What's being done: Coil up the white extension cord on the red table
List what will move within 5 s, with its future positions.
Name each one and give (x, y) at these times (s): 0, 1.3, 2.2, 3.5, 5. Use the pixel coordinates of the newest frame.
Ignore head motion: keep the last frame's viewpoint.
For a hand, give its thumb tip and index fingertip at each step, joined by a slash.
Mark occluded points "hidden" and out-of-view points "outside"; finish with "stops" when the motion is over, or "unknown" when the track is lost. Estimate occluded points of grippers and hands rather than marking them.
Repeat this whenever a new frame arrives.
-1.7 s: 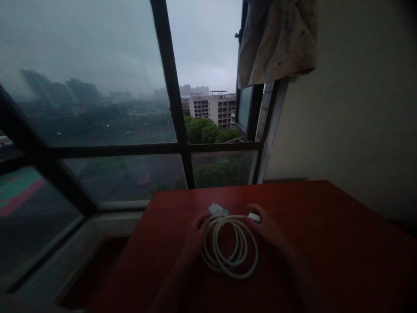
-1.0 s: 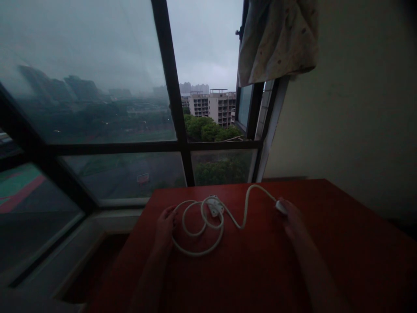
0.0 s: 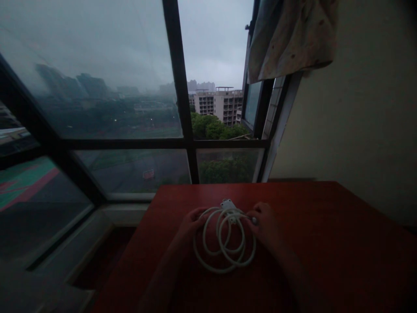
white extension cord: (225, 235) (226, 240) (239, 255) (214, 218) (220, 228)
left hand: (210, 215)/(213, 209) (214, 215)/(218, 208) (221, 239)/(229, 236) (168, 206)/(165, 210) (199, 220)/(197, 215)
right hand: (247, 218)/(246, 218) (232, 236)/(225, 221) (248, 227)/(239, 226) unknown

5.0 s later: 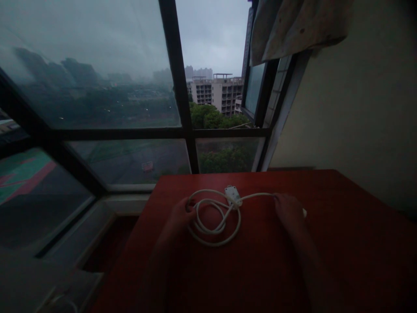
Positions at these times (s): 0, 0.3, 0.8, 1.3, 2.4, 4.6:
white extension cord: (220, 215) (221, 215) (226, 215) (229, 211) (236, 219) (214, 208)
left hand: (200, 208)/(197, 203) (202, 206)/(199, 205) (202, 208)/(205, 203) (211, 212)/(211, 203) (222, 225)/(231, 199) unknown
right hand: (277, 197)/(272, 196) (245, 209)/(238, 203) (247, 203)/(244, 194) (246, 203)/(236, 195) (232, 206)/(227, 196) (237, 212)/(232, 201)

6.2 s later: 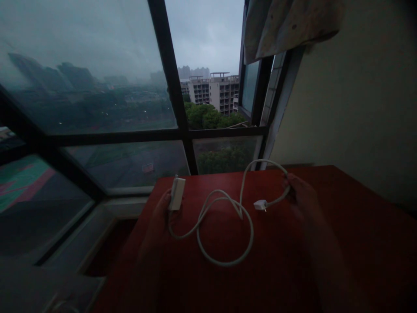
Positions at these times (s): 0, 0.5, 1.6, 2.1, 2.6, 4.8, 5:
white extension cord: (225, 216) (227, 221) (218, 214) (218, 214) (219, 217) (223, 201) (224, 196)
right hand: (289, 176)/(284, 178) (272, 186)/(269, 186) (214, 239)/(214, 236) (238, 198)/(237, 194) (233, 206)/(231, 208) (273, 189)/(271, 189) (271, 187)/(268, 187)

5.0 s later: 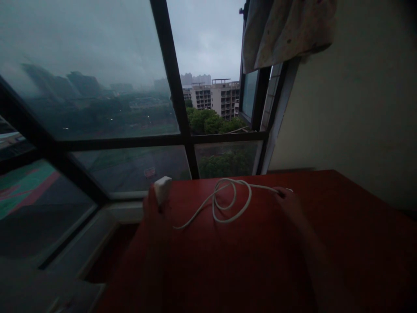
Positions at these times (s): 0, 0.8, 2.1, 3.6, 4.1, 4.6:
white extension cord: (225, 201) (216, 201) (217, 201) (212, 200) (227, 206) (229, 207)
right hand: (272, 191)/(270, 191) (259, 195)/(253, 193) (253, 196)/(248, 188) (246, 218)/(242, 216) (228, 213)/(230, 198) (230, 212)/(230, 200)

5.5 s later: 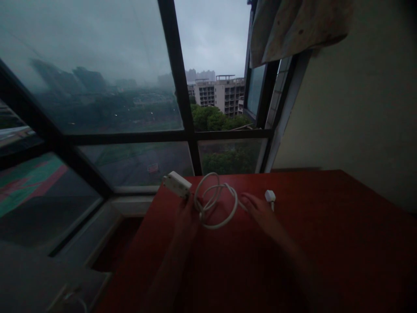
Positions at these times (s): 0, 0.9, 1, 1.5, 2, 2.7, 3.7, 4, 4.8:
white extension cord: (214, 200) (228, 207) (230, 209) (229, 221) (233, 224) (226, 220) (223, 217) (223, 214) (221, 214)
left hand: (193, 196)/(191, 196) (187, 196)/(186, 197) (195, 199)/(196, 200) (207, 211)/(211, 209) (215, 209)/(221, 216) (215, 205)/(209, 197) (193, 199)/(200, 201) (201, 202)/(201, 199) (194, 201)/(204, 198)
right hand: (244, 199)/(239, 194) (278, 184)/(277, 185) (274, 185)/(273, 185) (265, 189)/(263, 188) (250, 195)/(248, 193) (255, 199)/(251, 197) (249, 196)/(250, 205) (266, 187)/(264, 196) (261, 188)/(257, 196)

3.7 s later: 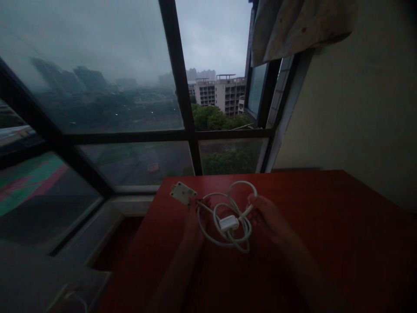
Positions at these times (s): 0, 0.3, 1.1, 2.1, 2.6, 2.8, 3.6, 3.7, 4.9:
white extension cord: (223, 217) (224, 214) (222, 214) (221, 219) (223, 222) (222, 222) (213, 215) (214, 215) (219, 223)
left hand: (194, 199)/(201, 201) (201, 202)/(201, 199) (194, 201)/(205, 198) (203, 199)/(206, 206) (211, 205)/(215, 223) (212, 203)/(214, 223) unknown
right hand: (250, 197)/(251, 205) (267, 188)/(265, 196) (262, 188)/(258, 196) (276, 183)/(275, 182) (246, 172)/(241, 176) (236, 176)/(235, 178) (222, 203)/(219, 187) (222, 204)/(219, 186) (245, 176)/(239, 172)

